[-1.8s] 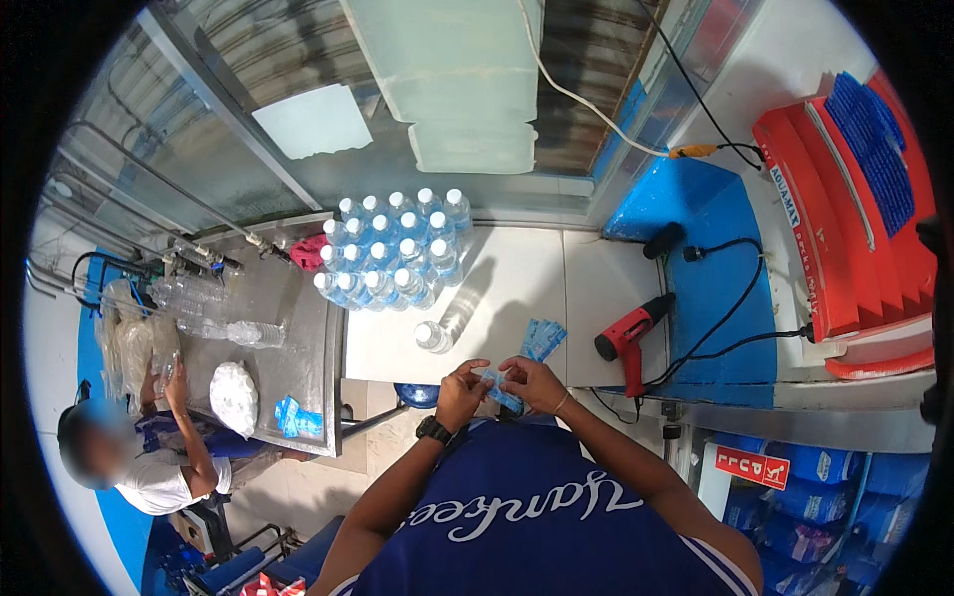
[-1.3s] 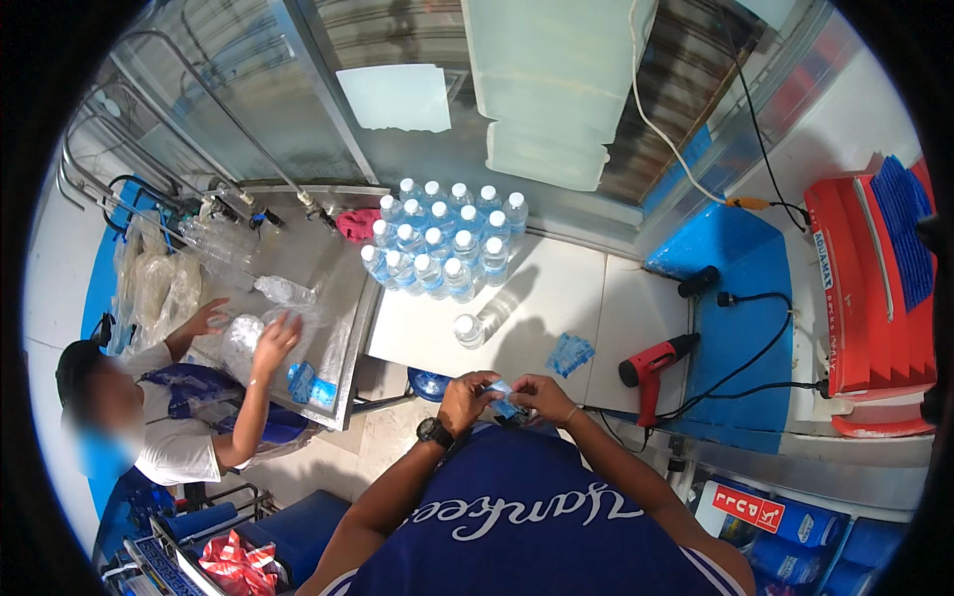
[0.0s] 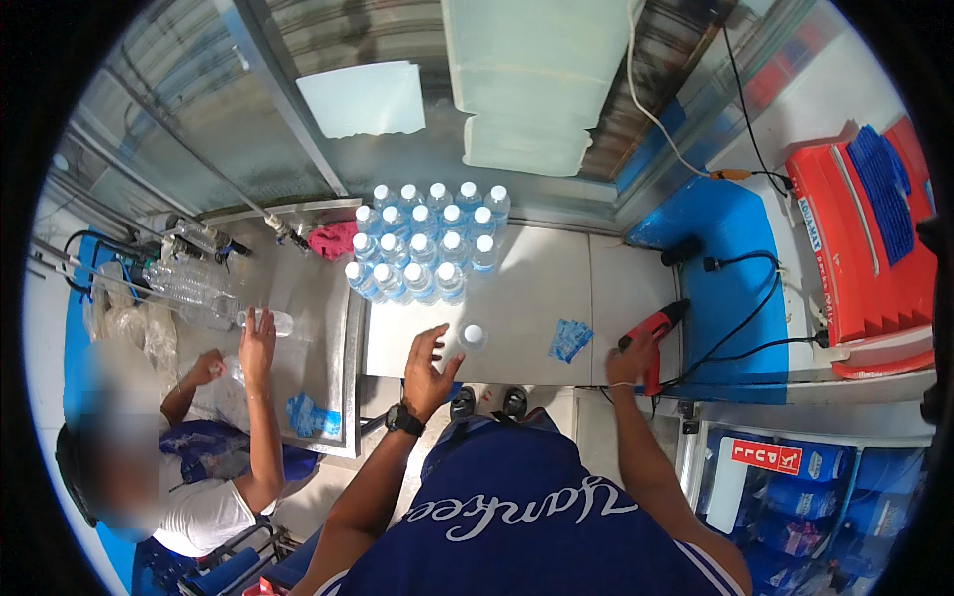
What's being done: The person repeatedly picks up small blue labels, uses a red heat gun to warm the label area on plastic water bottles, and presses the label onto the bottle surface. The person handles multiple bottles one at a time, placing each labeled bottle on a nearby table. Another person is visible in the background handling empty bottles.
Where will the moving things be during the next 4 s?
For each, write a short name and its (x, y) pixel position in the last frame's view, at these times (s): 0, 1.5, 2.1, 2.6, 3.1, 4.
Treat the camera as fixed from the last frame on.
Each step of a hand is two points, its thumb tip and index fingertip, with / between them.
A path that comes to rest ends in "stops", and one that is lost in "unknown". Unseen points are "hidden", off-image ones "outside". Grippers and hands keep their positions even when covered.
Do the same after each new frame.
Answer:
red heat gun: (650, 331) (569, 381) (568, 377) (572, 378) (566, 379) (645, 328)
clear water bottle with white cap: (473, 337) (456, 334) (468, 334) (472, 329) (476, 301) (480, 282)
small blue label: hidden (459, 336) (470, 336) (474, 332) (479, 306) hidden
left hand: (461, 356)/(449, 330) (435, 338)/(449, 319) (458, 338)/(466, 323) (478, 329)/(458, 315) (471, 306)/(475, 287) (458, 430)/(453, 420)
right hand: (607, 347)/(640, 323) (560, 426)/(552, 409) (562, 422)/(554, 402) (564, 422)/(556, 401) (559, 422)/(553, 404) (635, 356)/(655, 341)

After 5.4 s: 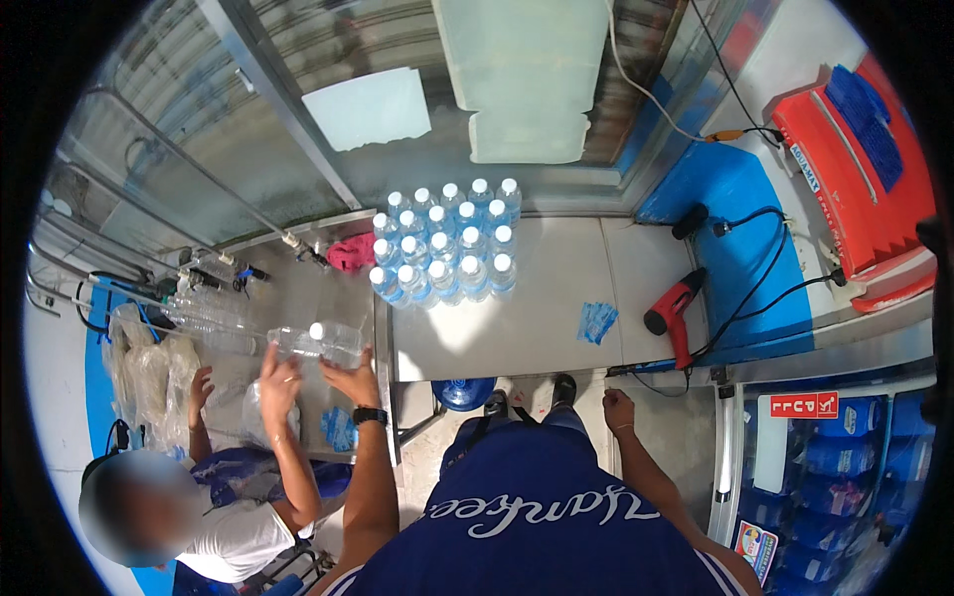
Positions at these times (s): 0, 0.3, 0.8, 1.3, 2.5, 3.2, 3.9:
clear water bottle with white cap: (337, 343) (351, 339) (481, 336) (489, 333) (489, 333) (492, 334) (483, 336)
small blue label: hidden hidden hidden (600, 315) (504, 331) (497, 340) hidden
left hand: (364, 347)/(324, 353) (369, 331)/(342, 328) (501, 343)/(475, 318) (520, 390)/(501, 374) (499, 368)/(503, 368) (480, 386)/(479, 382) (483, 374)/(457, 339)
right hand: (605, 395)/(606, 391) (614, 381)/(616, 377) (600, 326)/(590, 317) (608, 325)/(609, 321) (510, 352)/(515, 344) (484, 351)/(501, 307) (511, 362)/(525, 318)

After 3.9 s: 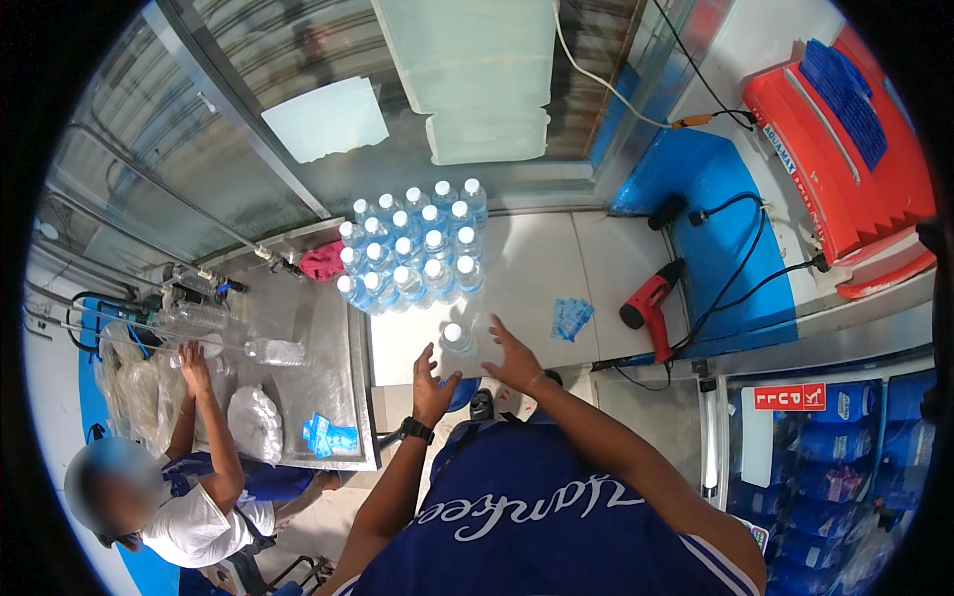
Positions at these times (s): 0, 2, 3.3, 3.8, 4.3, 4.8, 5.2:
red heat gun: (651, 295) (553, 379) (560, 377) (624, 309) (640, 298) stops
clear water bottle with white cap: (456, 338) (434, 349) (367, 318) stops
clear water bottle with white cap: hidden hidden hidden (301, 306) (296, 320) (437, 358) (452, 336)
small blue label: hidden (439, 350) (373, 321) hidden hidden hidden hidden
left hand: (458, 376)/(430, 342) (439, 350)/(422, 340) (359, 314)/(348, 300) (318, 318)/(296, 320) (302, 316)/(277, 312) (449, 367)/(428, 339) (467, 350)/(433, 318)
right hand: (485, 363)/(497, 318) (556, 413)/(542, 408) (558, 410)/(557, 401) (619, 340)/(636, 318) (625, 331)/(631, 308) (576, 322)/(564, 315) (578, 315)/(575, 311)

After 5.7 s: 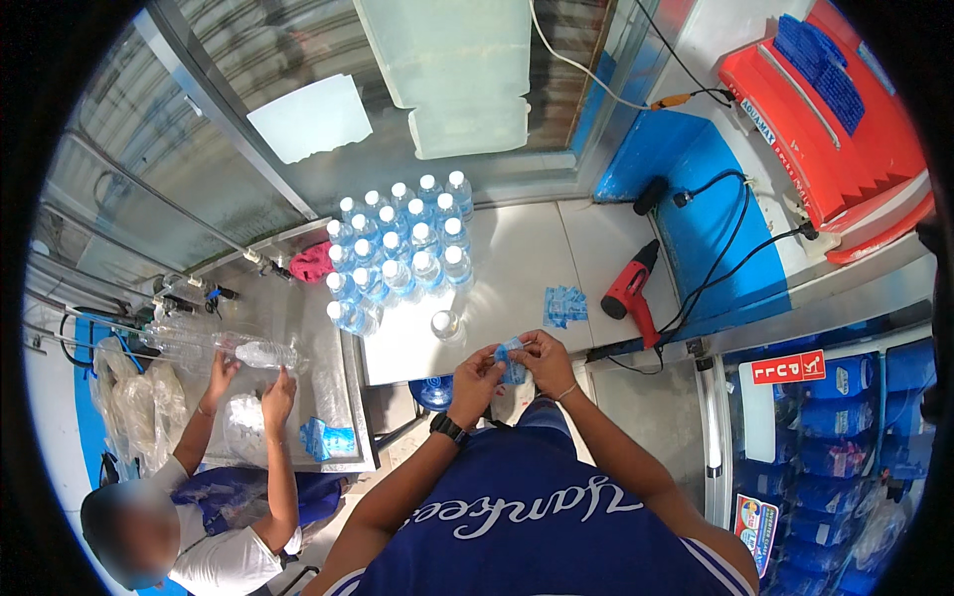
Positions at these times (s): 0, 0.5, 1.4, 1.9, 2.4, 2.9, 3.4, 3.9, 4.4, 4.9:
red heat gun: (629, 283) (629, 283) (629, 283) (629, 283) (631, 284) (608, 308) (544, 357) (543, 358) (533, 361) (516, 362)
clear water bottle with white cap: (446, 323) (446, 323) (446, 323) (446, 323) (447, 328) (424, 329) (426, 331) (427, 326) (420, 322) (389, 319)
small blue label: (510, 359) (490, 370) (445, 323) (439, 325) (434, 327) (429, 329) (431, 331) (433, 328) (423, 328) (395, 323)
left hand: (502, 366)/(498, 348) (476, 363)/(475, 357) (445, 375)/(448, 372) (442, 362)/(429, 347) (444, 337)/(452, 316) (407, 338)/(419, 316) (411, 339)/(422, 319) (438, 328)/(422, 317) (432, 330)/(423, 309) (394, 319)/(377, 308)
right hand: (510, 355)/(516, 344) (499, 353)/(499, 353) (444, 330)/(447, 312) (484, 346)/(499, 304) (629, 321)/(645, 304) (603, 349)/(604, 337) (554, 414)/(537, 390) (555, 412)/(538, 388) (547, 412)/(529, 389) (533, 415)/(516, 393)

